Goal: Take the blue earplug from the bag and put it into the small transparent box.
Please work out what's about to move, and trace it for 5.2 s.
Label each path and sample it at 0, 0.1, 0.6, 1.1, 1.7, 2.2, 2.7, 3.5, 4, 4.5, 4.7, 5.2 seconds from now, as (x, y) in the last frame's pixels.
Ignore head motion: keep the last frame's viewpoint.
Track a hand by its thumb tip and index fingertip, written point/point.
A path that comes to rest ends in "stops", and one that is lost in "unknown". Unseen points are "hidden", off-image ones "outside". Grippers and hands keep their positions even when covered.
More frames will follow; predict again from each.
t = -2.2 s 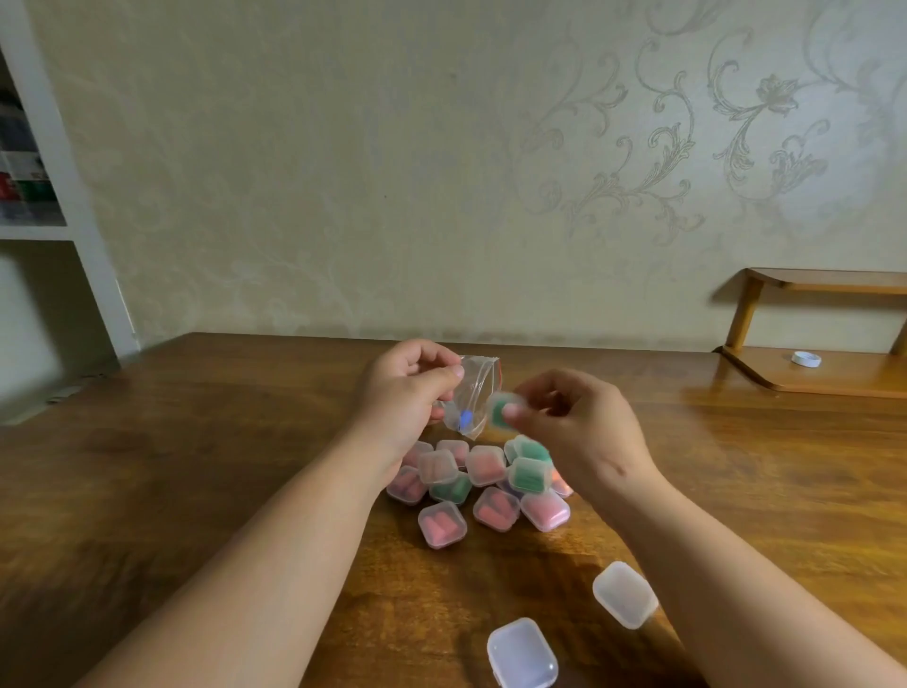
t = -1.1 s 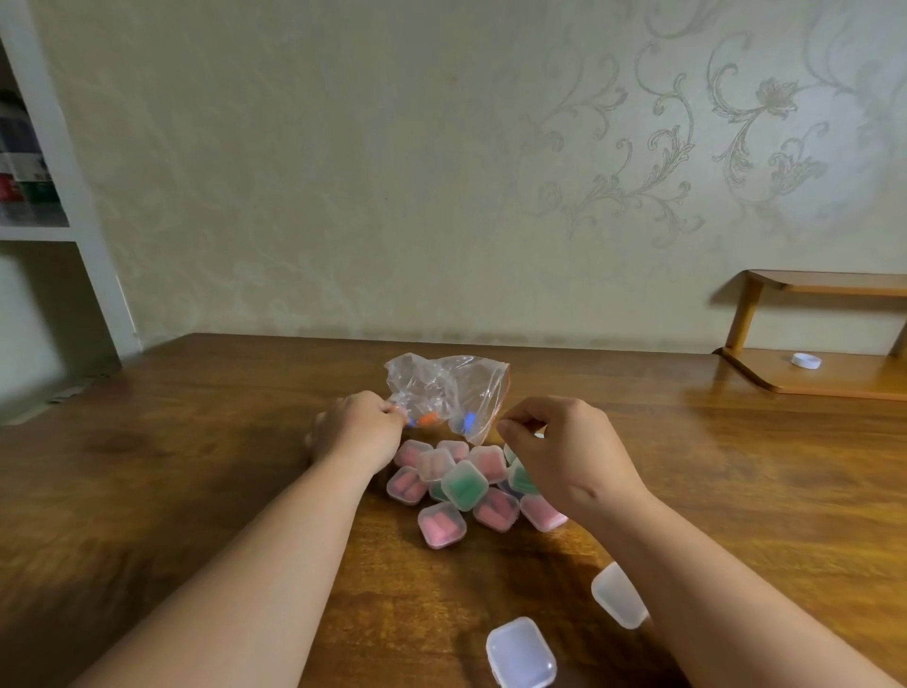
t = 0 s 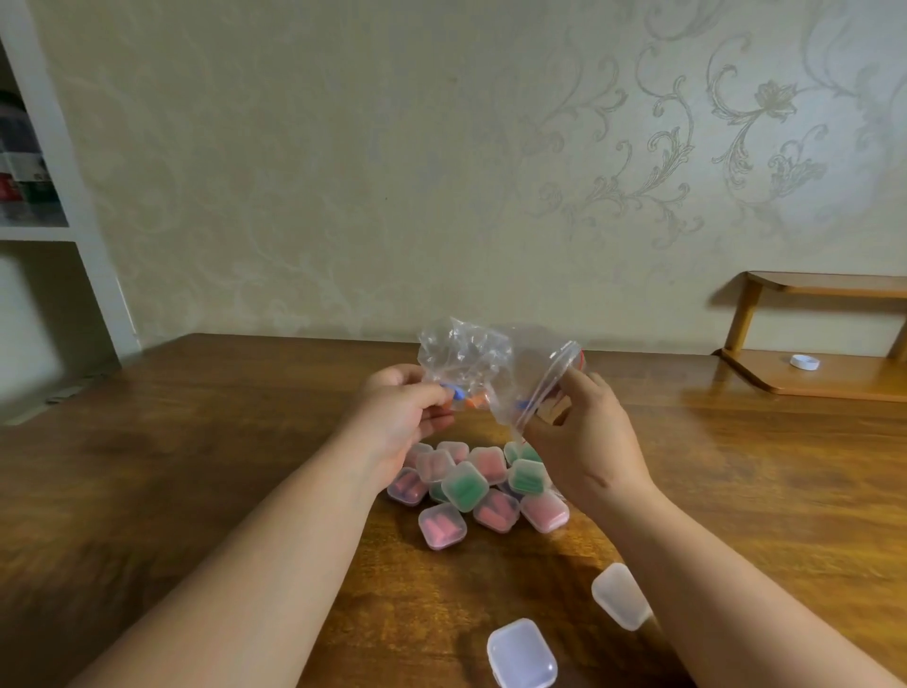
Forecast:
clear plastic zip bag: (496, 369) (490, 366) (500, 369) (500, 377) (509, 378) (510, 384) (509, 381) (511, 382) (514, 384) (516, 389) (516, 389) (456, 360)
blue earplug: (523, 404) (540, 392) (527, 397) (526, 414) (537, 408) (539, 418) (537, 415) (543, 408) (552, 405) (552, 403) (556, 399) (574, 395)
blue earplug: (458, 393) (452, 391) (466, 399) (469, 393) (474, 387) (483, 389) (480, 392) (485, 386) (489, 385) (496, 386) (494, 389) (517, 390)
orange earplug: (476, 399) (471, 400) (481, 411) (475, 417) (485, 416) (485, 423) (482, 418) (491, 407) (490, 408) (467, 396) (458, 391) (439, 381)
orange earplug: hidden hidden hidden hidden (460, 386) (470, 388) (465, 386) (466, 383) (468, 378) (470, 387) (472, 390) (406, 371)
left hand: (446, 400)/(432, 371) (443, 401)/(420, 370) (453, 407)/(447, 381) (480, 390)/(477, 386) (479, 401)/(476, 377) (485, 402)/(483, 383) (479, 407)/(485, 384) (476, 401)/(489, 380) (482, 396)/(496, 380) (486, 400)/(505, 389) (488, 404)/(502, 394) (423, 377)/(416, 359)
right hand: (514, 406)/(525, 389) (528, 392)/(538, 381) (523, 402)/(502, 379) (504, 410)/(484, 416) (525, 407)/(494, 411) (501, 402)/(486, 412) (504, 405)/(485, 399) (500, 389)/(489, 404) (496, 394)/(500, 385) (507, 395)/(507, 400) (508, 386)/(503, 388) (524, 373)/(530, 391)

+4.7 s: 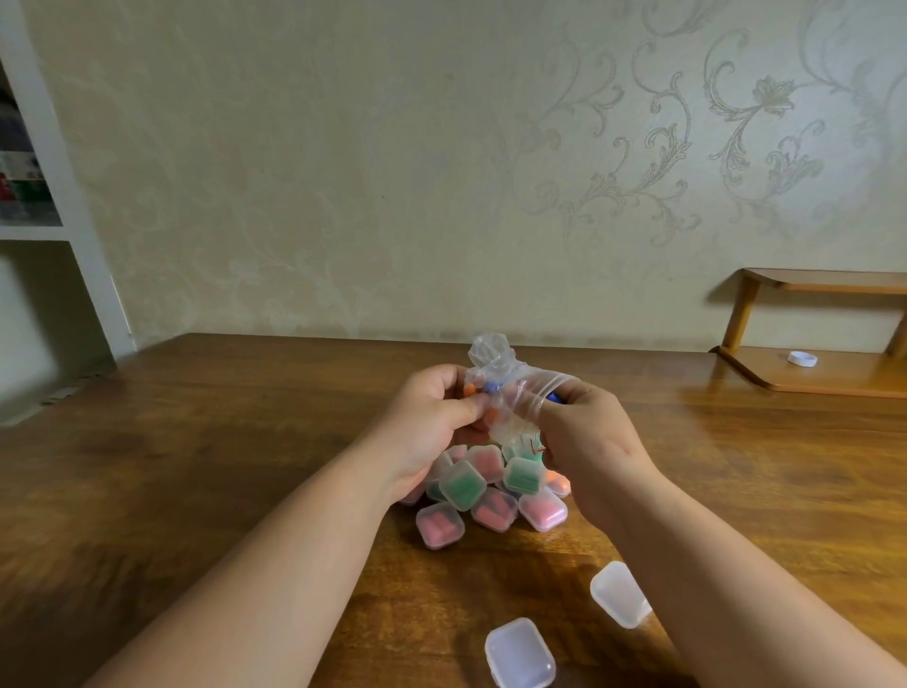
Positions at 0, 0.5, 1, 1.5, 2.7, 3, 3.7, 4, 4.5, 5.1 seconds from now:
clear plastic zip bag: (513, 387) (454, 359) (429, 401) (369, 398) stops
small transparent box: (519, 654) (519, 654) (519, 654) (519, 654) (519, 654) (519, 654) (519, 654) (519, 652) (522, 446) (495, 393)
blue earplug: (554, 397) (571, 393) (556, 401) (552, 398) (505, 409) (506, 414) (520, 406) (517, 404) (513, 415) (508, 429)
blue earplug: (492, 387) (515, 389) (501, 403) (499, 402) (499, 396) (504, 398) (525, 394) (521, 393) (518, 404) (513, 417)
orange earplug: (456, 390) (437, 380) (415, 426) hidden hidden hidden (419, 434) (419, 434) hidden hidden
orange earplug: (469, 389) (402, 370) hidden hidden hidden hidden (384, 431) (384, 431) hidden hidden
left hand: (485, 403)/(500, 393) (421, 375)/(413, 357) (400, 396)/(359, 368) (498, 413)/(505, 392) (492, 405)/(490, 376) (490, 413)/(490, 387) (553, 604)/(571, 578) (534, 645)/(550, 622) (531, 474)/(540, 432) (499, 416)/(502, 359)
right hand: (506, 384)/(501, 387) (522, 371)/(528, 389) (507, 385)/(512, 399) (519, 386)/(510, 401) (515, 393)/(513, 397) (507, 407)/(511, 400) (536, 409)/(531, 396) (533, 407)/(530, 396) (534, 402)/(527, 394) (509, 382)/(504, 404)

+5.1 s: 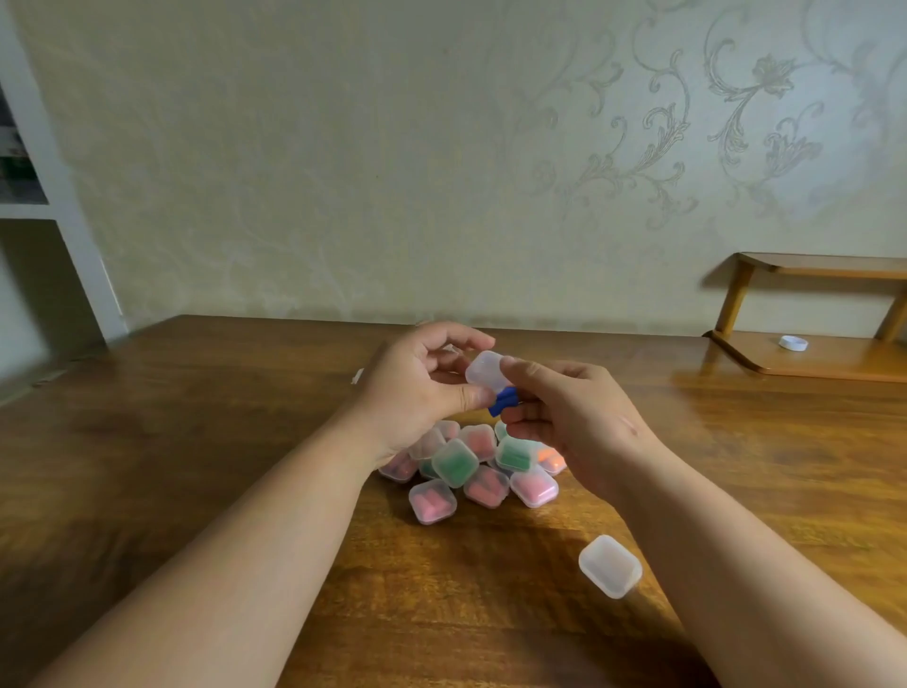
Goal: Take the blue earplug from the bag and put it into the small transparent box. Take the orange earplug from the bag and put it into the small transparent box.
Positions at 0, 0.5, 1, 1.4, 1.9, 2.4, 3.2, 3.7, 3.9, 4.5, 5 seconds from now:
clear plastic zip bag: (357, 376) (357, 376) (357, 376) (357, 376) (357, 376) (357, 376) (357, 376) (357, 376) (357, 376) (357, 376) (427, 382)
small transparent box: (488, 372) (482, 365) (483, 367) (481, 369) (469, 372) (466, 371) (469, 377) (498, 367) (497, 373) (497, 384) (480, 437)
blue earplug: (500, 407) (504, 399) (497, 406) (506, 405) (517, 364) (491, 375) (493, 387) (508, 381) hidden hidden hidden
blue earplug: (506, 396) (501, 389) (494, 395) (501, 392) (523, 353) (495, 362) (493, 374) (511, 367) hidden hidden hidden
left hand: (491, 395)/(495, 338) (479, 367)/(491, 336) (486, 382)/(489, 350) (452, 346)/(482, 320) (483, 393)/(485, 346) (490, 391)/(487, 346) (491, 400)/(495, 355) (460, 347)/(491, 335) (476, 373)/(504, 349) (412, 347)/(425, 331) (384, 392)/(392, 350)
right hand: (502, 361)/(497, 383) (501, 358)/(499, 376) (493, 367)/(491, 387) (512, 381)/(501, 387) (531, 358)/(527, 350) (502, 368)/(506, 361) (505, 374)/(507, 377) (519, 369)/(528, 363) (507, 371)/(513, 364) (496, 374)/(502, 370) (478, 411)/(493, 417)

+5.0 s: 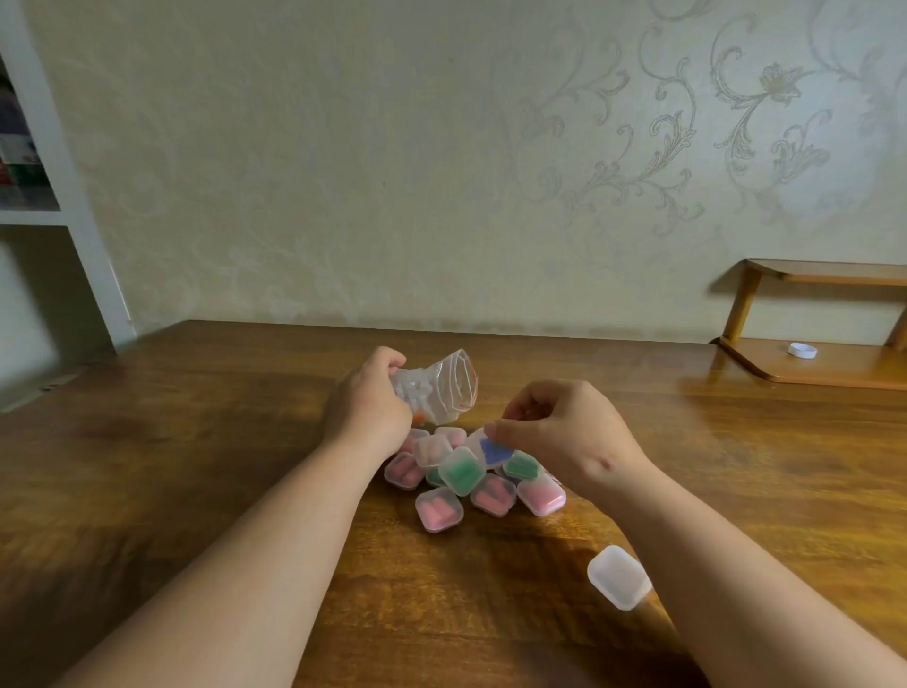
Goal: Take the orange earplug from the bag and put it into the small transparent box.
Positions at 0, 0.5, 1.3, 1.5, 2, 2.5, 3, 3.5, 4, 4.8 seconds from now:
clear plastic zip bag: (434, 389) (461, 355) (494, 331) (505, 344) (510, 367) (514, 372) (520, 371) (507, 380) (513, 381) (427, 373)
small transparent box: (490, 447) (516, 534) stops
orange earplug: (418, 417) (444, 393) (478, 364) (480, 374) (487, 390) hidden hidden hidden hidden hidden
orange earplug: hidden hidden (437, 348) (444, 353) (465, 358) (478, 359) (491, 361) (474, 360) (489, 377) (514, 370)
left hand: (390, 399)/(399, 356) (419, 357)/(429, 350) (448, 356)/(458, 345) (455, 355)/(458, 344) (475, 367)/(473, 340) (487, 351)/(482, 358) (472, 372)/(488, 354) (456, 341)/(478, 341) (484, 360)/(489, 356) (365, 389)/(364, 357)
right hand: (485, 418)/(500, 424) (488, 398)/(501, 347) (554, 366)/(525, 341) (547, 364)/(530, 360) (498, 380)/(491, 388) (493, 380)/(492, 381) (539, 394)/(500, 384) (516, 401)/(479, 388) (508, 385)/(487, 389) (522, 365)/(523, 367)

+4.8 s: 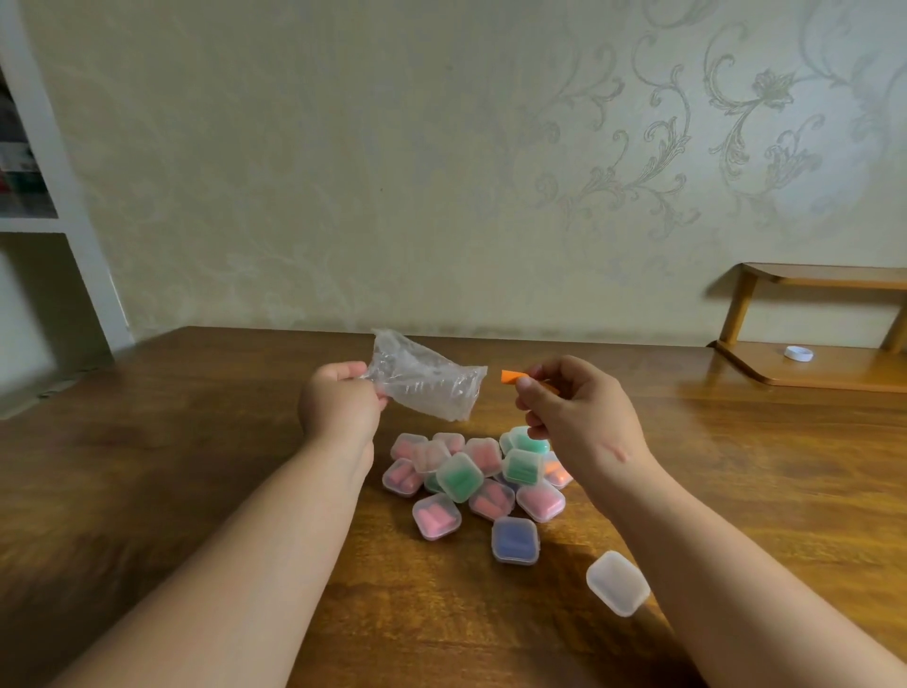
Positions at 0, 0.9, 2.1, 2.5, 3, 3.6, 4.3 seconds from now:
clear plastic zip bag: (425, 379) (385, 383) stops
small transparent box: (618, 583) (618, 583) (618, 583) (618, 583) (618, 583) (618, 583) (500, 420)
orange earplug: hidden (539, 391) (504, 407) (503, 402) (518, 394) (542, 387) (558, 375)
orange earplug: (512, 376) (495, 381) (500, 384) (506, 389) (518, 381) (544, 374) (561, 362)
left hand: (363, 395)/(362, 363) (482, 386)/(481, 376) (482, 385)/(484, 376) (489, 392)/(492, 381) (492, 392)/(498, 382) (617, 611)/(573, 558) (521, 434)/(538, 402)
right hand: (520, 371)/(521, 372) (503, 379)/(527, 383) (512, 395)/(518, 374) (511, 395)/(505, 372) (525, 382)/(526, 378) (551, 374)/(552, 371) (573, 363)/(562, 358)

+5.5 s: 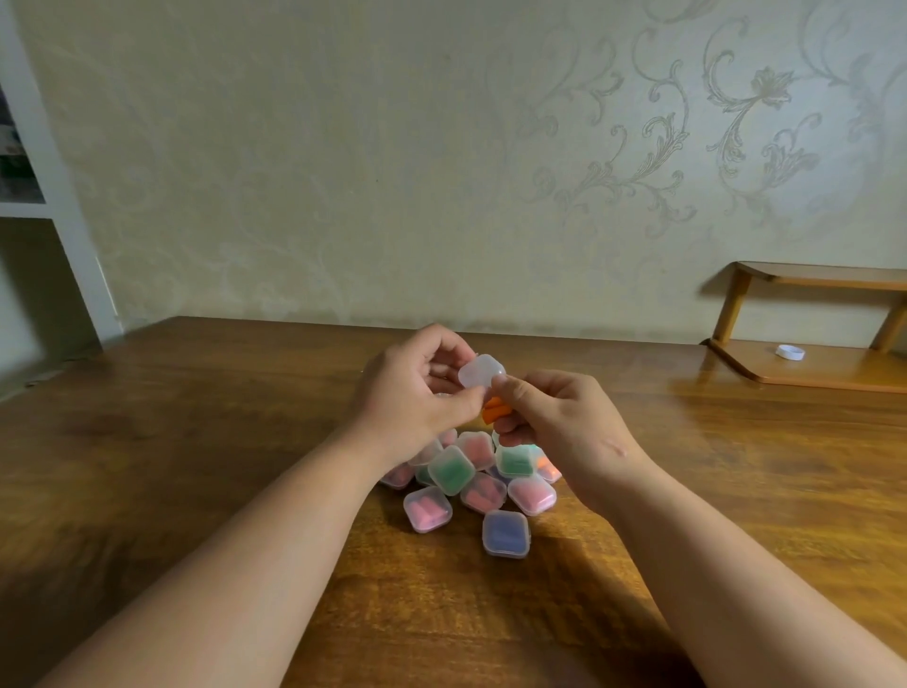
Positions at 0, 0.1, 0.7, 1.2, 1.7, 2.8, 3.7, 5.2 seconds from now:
clear plastic zip bag: (376, 373) (376, 373) (376, 373) (376, 373) (376, 373) (376, 373) (376, 373) (446, 384)
small transparent box: (480, 373) (480, 374) (475, 377) (481, 377) (482, 374) (470, 382) (479, 380) (487, 465)
orange earplug: (495, 414) (495, 417) (505, 405) (502, 414) (498, 413) (494, 392) (497, 392) hidden
orange earplug: (495, 403) (492, 406) (505, 395) (501, 401) (494, 400) (499, 368) (499, 380) hidden
left hand: (484, 396)/(478, 362) (484, 396)/(477, 360) (484, 390)/(485, 360) (484, 395)/(472, 372) (483, 384)/(469, 359) (484, 394)/(488, 349) (497, 393)/(499, 345) (406, 385)/(425, 363)
right hand: (496, 372)/(481, 397) (495, 375)/(480, 398) (520, 370)/(494, 384) (502, 367)/(488, 392) (495, 370)/(489, 389) (503, 375)/(503, 363) (508, 366)/(524, 351) (489, 439)/(484, 434)

